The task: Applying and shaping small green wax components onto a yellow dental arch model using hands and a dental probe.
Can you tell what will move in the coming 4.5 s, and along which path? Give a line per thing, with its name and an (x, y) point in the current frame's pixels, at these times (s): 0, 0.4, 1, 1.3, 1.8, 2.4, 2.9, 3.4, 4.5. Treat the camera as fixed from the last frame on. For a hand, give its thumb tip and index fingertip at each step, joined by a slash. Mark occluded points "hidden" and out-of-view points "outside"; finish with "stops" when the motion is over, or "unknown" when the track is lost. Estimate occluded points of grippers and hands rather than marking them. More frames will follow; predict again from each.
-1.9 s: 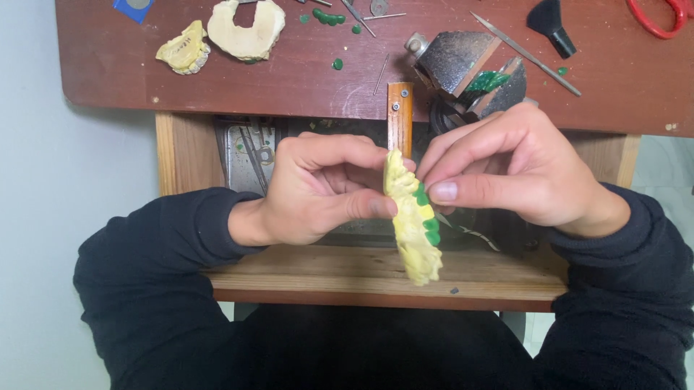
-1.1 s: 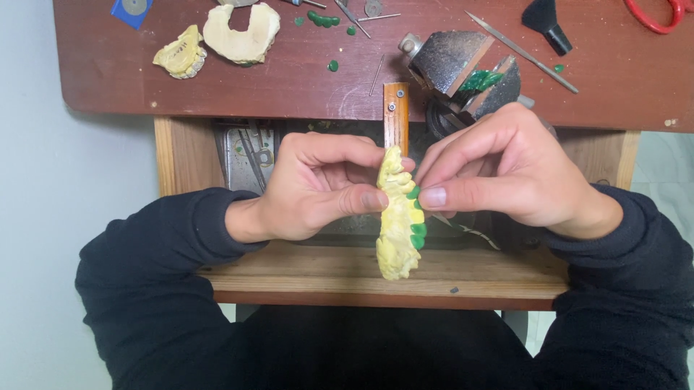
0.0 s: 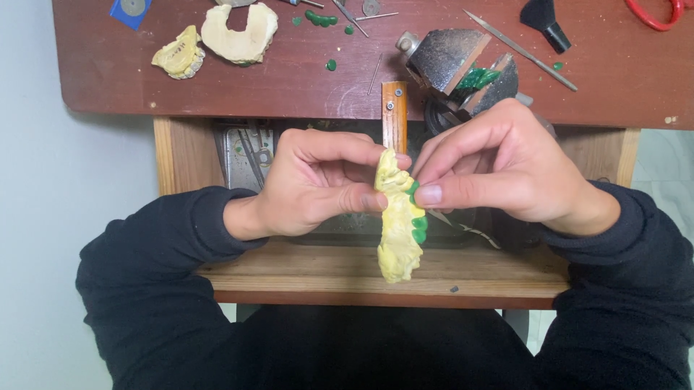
yellow dental arch model with green wax teeth: (398, 217) (377, 217) (379, 228) (387, 229) (394, 224) (388, 219) (382, 212) (409, 162) (409, 169)
small green wax tooth cap: hidden (464, 189) (490, 236) (431, 193) (415, 198) (421, 197) (411, 205) hidden (427, 169)
small green wax tooth cap: (413, 187) (400, 183) (403, 199) (403, 191) (408, 185) (409, 189) (397, 207) (391, 175) (382, 179)
left hand: (385, 206)/(400, 160) (368, 201)/(381, 159) (375, 221)/(389, 173) (378, 220)/(385, 177) (381, 215)/(390, 175) (387, 202)/(384, 180) (384, 200)/(380, 205) (393, 181)/(392, 159) (380, 191)/(387, 167)
right hand: (421, 201)/(416, 197) (478, 189)/(458, 190) (491, 230)/(467, 229) (434, 191)/(434, 184) (418, 189)/(425, 182) (413, 200)/(428, 176) (406, 211)/(421, 186) (410, 172)/(407, 163) (423, 175)/(439, 159)

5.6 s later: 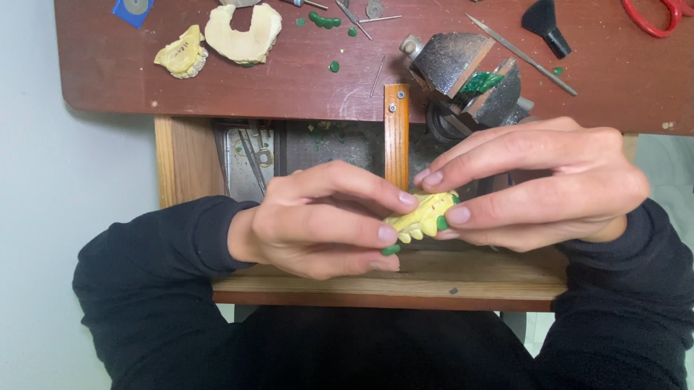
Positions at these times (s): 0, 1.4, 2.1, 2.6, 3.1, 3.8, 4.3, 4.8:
yellow dental arch model with green wax teeth: (423, 213) (407, 194) (411, 209) (399, 201) (314, 32) (338, 71) (364, 111) (373, 124)
small green wax tooth cap: (441, 222) (416, 205) (413, 222) (391, 209) (301, 66) (337, 117) (350, 157) (368, 169)
small green wax tooth cap: (390, 250) (403, 204) (402, 220) (379, 207) (289, 70) (326, 122) (339, 159) (356, 172)
small green wax tooth cap: (334, 67) (334, 67) (334, 67) (334, 67) (334, 67) (366, 119) (393, 164) (393, 162)
left hand: (397, 263)/(391, 236) (403, 215)/(401, 205) (405, 223)/(398, 210) (395, 212)/(385, 188) (310, 73)/(269, 64) (351, 122)/(306, 118) (366, 165)/(320, 157) (380, 171)/(342, 168)
right hand: (446, 233)/(453, 213) (416, 213)/(425, 198) (435, 235)/(427, 224) (408, 227)/(418, 207) (379, 84)/(394, 107) (336, 92)/(334, 108) (405, 172)/(424, 138) (400, 162)/(446, 144)

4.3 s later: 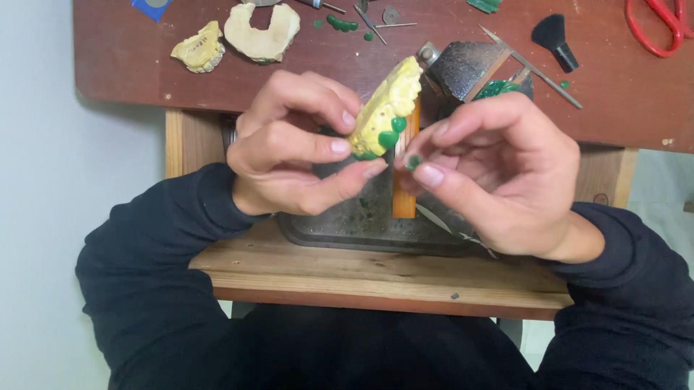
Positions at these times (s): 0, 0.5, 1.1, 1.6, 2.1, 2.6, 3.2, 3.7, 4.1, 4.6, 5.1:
yellow dental arch model with green wax teeth: (385, 110) (392, 124) (392, 123) (399, 135) (400, 141) (409, 161) (404, 192) (404, 198) (401, 201) (408, 207) (409, 213)
small green wax tooth cap: (369, 155) (385, 168) (385, 163) (389, 170) (391, 180) (393, 191) (390, 207) (389, 216) (386, 216) hidden hidden
small green wax tooth cap: (358, 156) (373, 170) (372, 165) (376, 171) (378, 181) (381, 190) hidden hidden hidden hidden hidden
small green wax tooth cap: (413, 163) (413, 161) (413, 158) (409, 172) (409, 177) (404, 187) (399, 206) (401, 216) (397, 218) hidden hidden
left hand: (382, 164)/(341, 153) (396, 171)/(362, 165) (394, 171)/(360, 162) (396, 184)/(367, 164) (398, 192)/(371, 174) (398, 204)/(375, 179) (403, 214)/(386, 198) (391, 221)/(375, 208) (399, 231)/(381, 210) (390, 216)/(388, 206) (391, 217)/(395, 214)
right hand: (421, 173)/(442, 139) (416, 162)/(463, 146) (412, 170)/(462, 170) (433, 205)/(420, 191) (435, 205)/(418, 187) (422, 188)/(415, 190) (410, 209)/(419, 182) (410, 218)/(419, 179) (408, 223)/(418, 189) (405, 234)/(427, 202) (403, 236)/(426, 212)

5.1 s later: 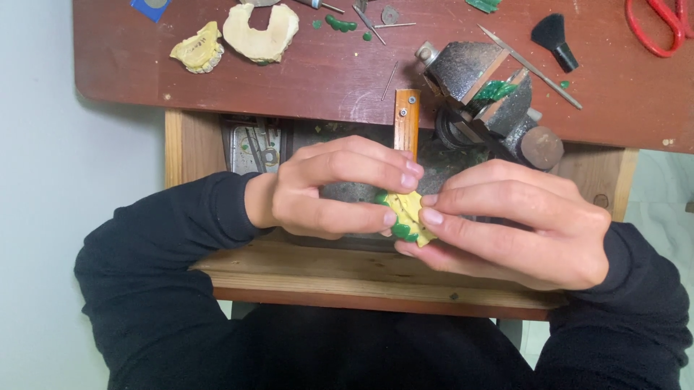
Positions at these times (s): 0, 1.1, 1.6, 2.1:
yellow dental arch model with green wax teeth: (408, 216) (417, 211) (400, 193) (395, 187)
left hand: (390, 220)/(393, 217) (399, 218)/(408, 176) (398, 211)/(399, 154) (392, 193)/(416, 143)
right hand: (402, 238)/(425, 215) (436, 186)/(444, 169) (520, 191)/(505, 155) (637, 179)/(642, 172)

